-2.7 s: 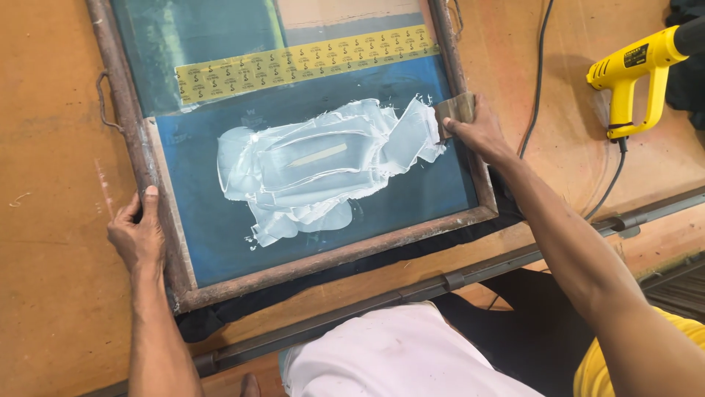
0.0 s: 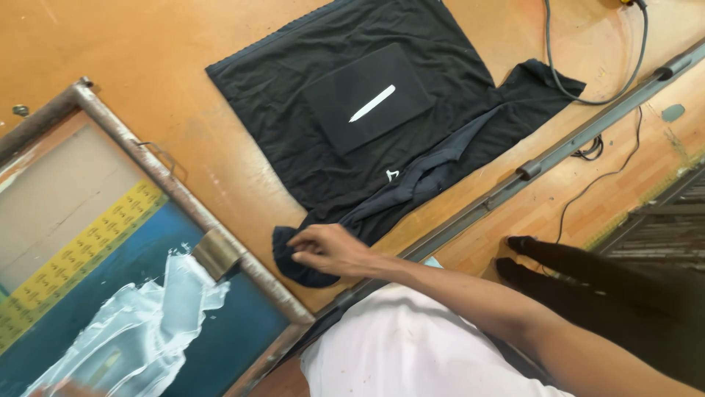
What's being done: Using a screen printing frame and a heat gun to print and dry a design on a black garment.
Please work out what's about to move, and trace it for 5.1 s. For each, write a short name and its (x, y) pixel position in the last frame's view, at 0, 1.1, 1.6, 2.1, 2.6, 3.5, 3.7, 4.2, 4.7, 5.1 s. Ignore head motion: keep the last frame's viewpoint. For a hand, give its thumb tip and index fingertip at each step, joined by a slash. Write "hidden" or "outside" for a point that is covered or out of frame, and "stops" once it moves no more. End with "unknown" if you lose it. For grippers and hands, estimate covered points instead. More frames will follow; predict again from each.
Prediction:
screen printing frame: (105, 276) (167, 274) stops
black T-shirt: (380, 127) (385, 108) (391, 103) (384, 102) (372, 124) (382, 120) (374, 121) (373, 119) (369, 129) (369, 129)
yellow heat gun: (628, 2) hidden hidden hidden outside outside outside outside outside (444, 9)
left hand: (110, 355)/(100, 358) (418, 165)/(412, 165) (430, 161)/(418, 155) (430, 174)/(420, 153) (420, 175)/(417, 186) (412, 169)/(418, 171) (432, 180)/(435, 188) (407, 140)/(373, 130) (390, 132)/(331, 130) (393, 132)/(329, 130)
right hand: (298, 257)/(294, 240) (508, 37)/(516, 22) unknown

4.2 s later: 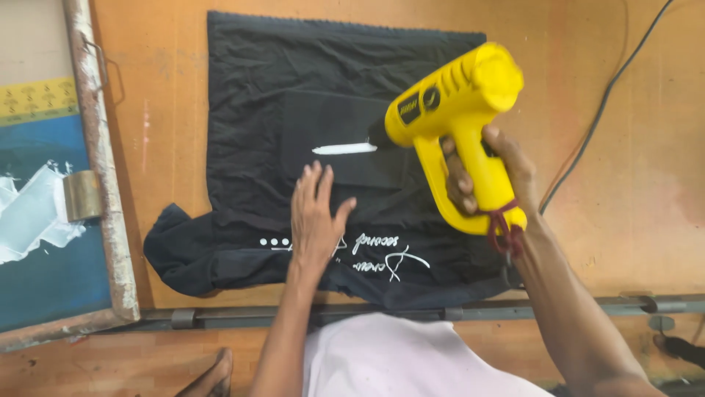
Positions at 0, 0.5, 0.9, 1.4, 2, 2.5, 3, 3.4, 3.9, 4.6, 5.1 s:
yellow heat gun: (460, 121) (449, 111) (367, 121) (296, 116) (262, 119) (314, 124) (270, 104) (309, 119) (379, 112) (404, 116) (304, 106)
left hand: (352, 203)/(326, 172) (349, 182)/(294, 143) (352, 184)/(292, 143) (348, 181)/(290, 144) (300, 172)/(284, 148) (297, 171)/(282, 147) (290, 173)/(275, 148) (301, 170)/(286, 146) (335, 176)/(297, 147) (331, 173)/(293, 145) (298, 175)/(279, 148)
right hand: (492, 128)/(451, 147) (482, 129)/(447, 148) (433, 125)/(404, 149) (385, 112)/(362, 137) (364, 115)/(344, 142) (396, 129)/(375, 154) (359, 111)/(339, 138) (391, 125)/(372, 151) (435, 127)/(410, 148) (459, 132)/(429, 154) (370, 123)/(349, 149)

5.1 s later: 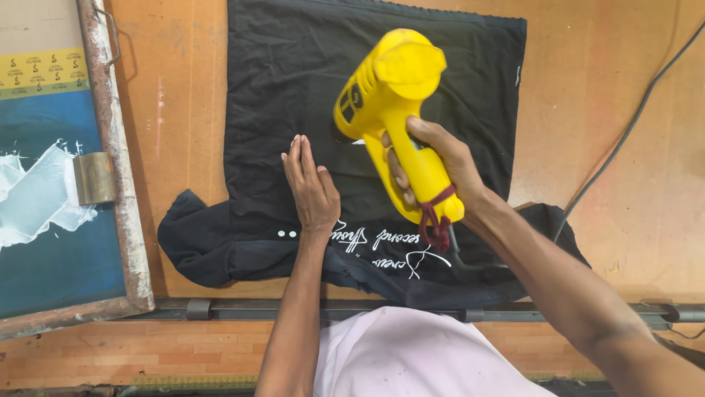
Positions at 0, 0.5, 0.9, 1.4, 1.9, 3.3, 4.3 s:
black T-shirt: (363, 160) (363, 160) (363, 160) (360, 175) (371, 162) (379, 176) (363, 165)
yellow heat gun: (397, 110) (502, 131) outside (695, 207) (686, 181) stops
flat wooden board: hidden hidden hidden hidden hidden (455, 19) (617, 49)
left hand: (322, 167)/(303, 137) (320, 160)/(310, 143) (370, 74)/(371, 66) (359, 21)/(363, 15) (385, 60)/(368, 44) (339, 120)/(316, 103) (224, 93)/(207, 76)
right hand: (418, 119)/(389, 145) (531, 145)/(489, 160) (695, 216)/(691, 195) (654, 221)/(697, 217) (571, 170)/(599, 173) (476, 1)/outside (516, 66)/(528, 36)

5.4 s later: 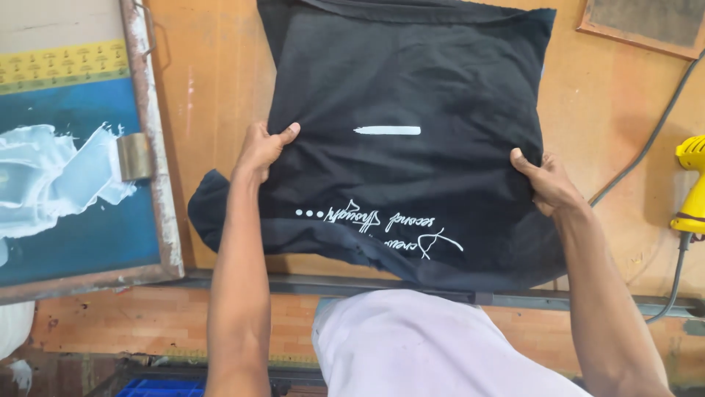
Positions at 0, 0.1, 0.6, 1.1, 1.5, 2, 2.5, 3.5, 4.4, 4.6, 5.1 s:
black T-shirt: (397, 143) (398, 145) (397, 169) (400, 183) (396, 183) (396, 181) (394, 180) (392, 189) stops
yellow heat gun: (693, 176) (693, 176) (693, 176) (693, 176) (693, 176) (693, 176) (699, 162) (563, 290) (493, 264) (502, 263) (496, 261)
left hand: (299, 125)/(295, 118) (299, 124)/(299, 118) (297, 167)/(288, 168) (324, 189)/(302, 182) (334, 199)/(299, 191) (337, 190)/(320, 186) (333, 191)/(310, 192) (349, 199)/(331, 193) (348, 197)/(327, 193) (349, 197)/(325, 193) (347, 196)/(318, 191)
right hand: (509, 151)/(503, 152) (513, 150)/(504, 152) (512, 189)/(511, 185) (499, 206)/(520, 186) (421, 242)/(426, 180) (466, 202)/(476, 179) (637, 170)/(694, 169) (635, 293)/(554, 297) (529, 250)/(486, 254) stops

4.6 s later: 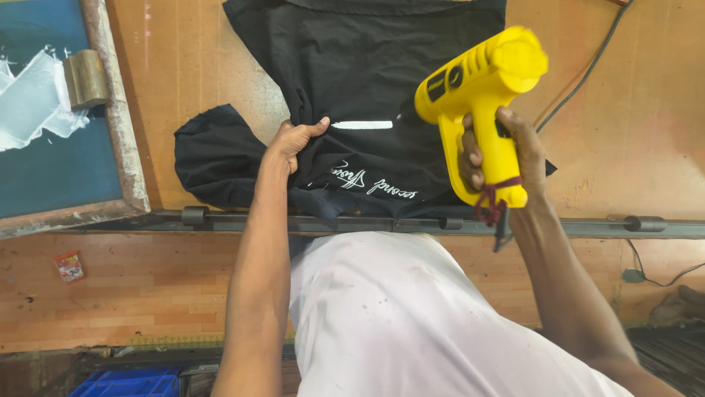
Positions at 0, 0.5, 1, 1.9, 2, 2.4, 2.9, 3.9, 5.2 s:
yellow heat gun: (485, 97) (479, 93) (468, 96) (458, 94) (464, 87) (463, 89) (463, 79) (495, 91) (456, 91)
left hand: (328, 119)/(302, 125) (326, 118)/(294, 125) (325, 118)/(301, 125) (326, 117)/(300, 125) (326, 117)/(296, 126) (321, 108)/(295, 125) (319, 105)/(305, 123) (305, 89)/(334, 87) (293, 82)/(336, 88)
right hand: (506, 108)/(470, 122) (504, 105)/(466, 124) (502, 102)/(461, 122) (494, 100)/(453, 123) (495, 97)/(453, 119) (493, 100)/(453, 122) (502, 89)/(457, 117) (548, 108)/(487, 134) (500, 102)/(444, 121)

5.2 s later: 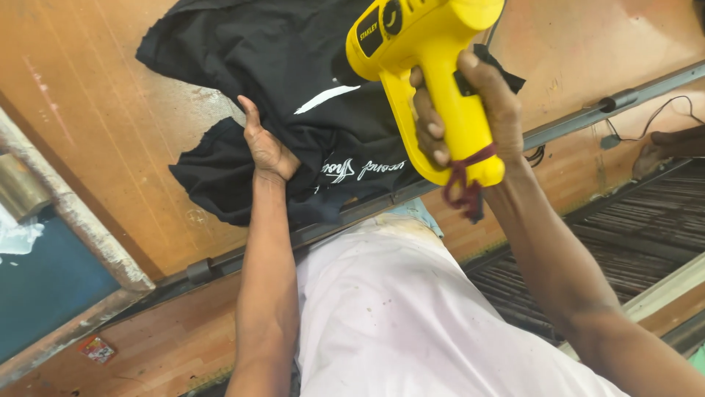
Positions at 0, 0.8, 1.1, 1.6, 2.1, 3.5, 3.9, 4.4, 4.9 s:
black T-shirt: (331, 99) (319, 103) (323, 101) (324, 105) (312, 109) (325, 105) (326, 95) stops
yellow heat gun: (427, 61) (398, 72) (391, 68) (384, 68) (392, 80) (440, 48) (458, 29) (462, 22) (470, 17)
left hand: (238, 97)/(283, 82) (273, 99)/(282, 89) (265, 99)/(287, 95) (243, 102)/(273, 88) (243, 112)/(257, 94) (231, 98)/(264, 79) (233, 97)/(256, 92) (238, 94)/(270, 84) (238, 93)/(276, 78)
right hand: (473, 53)/(420, 91) (445, 58)/(399, 106) (439, 59)/(391, 104) (428, 55)/(380, 98) (444, 71)/(392, 109) (482, 44)/(426, 85) (493, 36)/(440, 71) (501, 26)/(447, 63) (511, 21)/(460, 57)

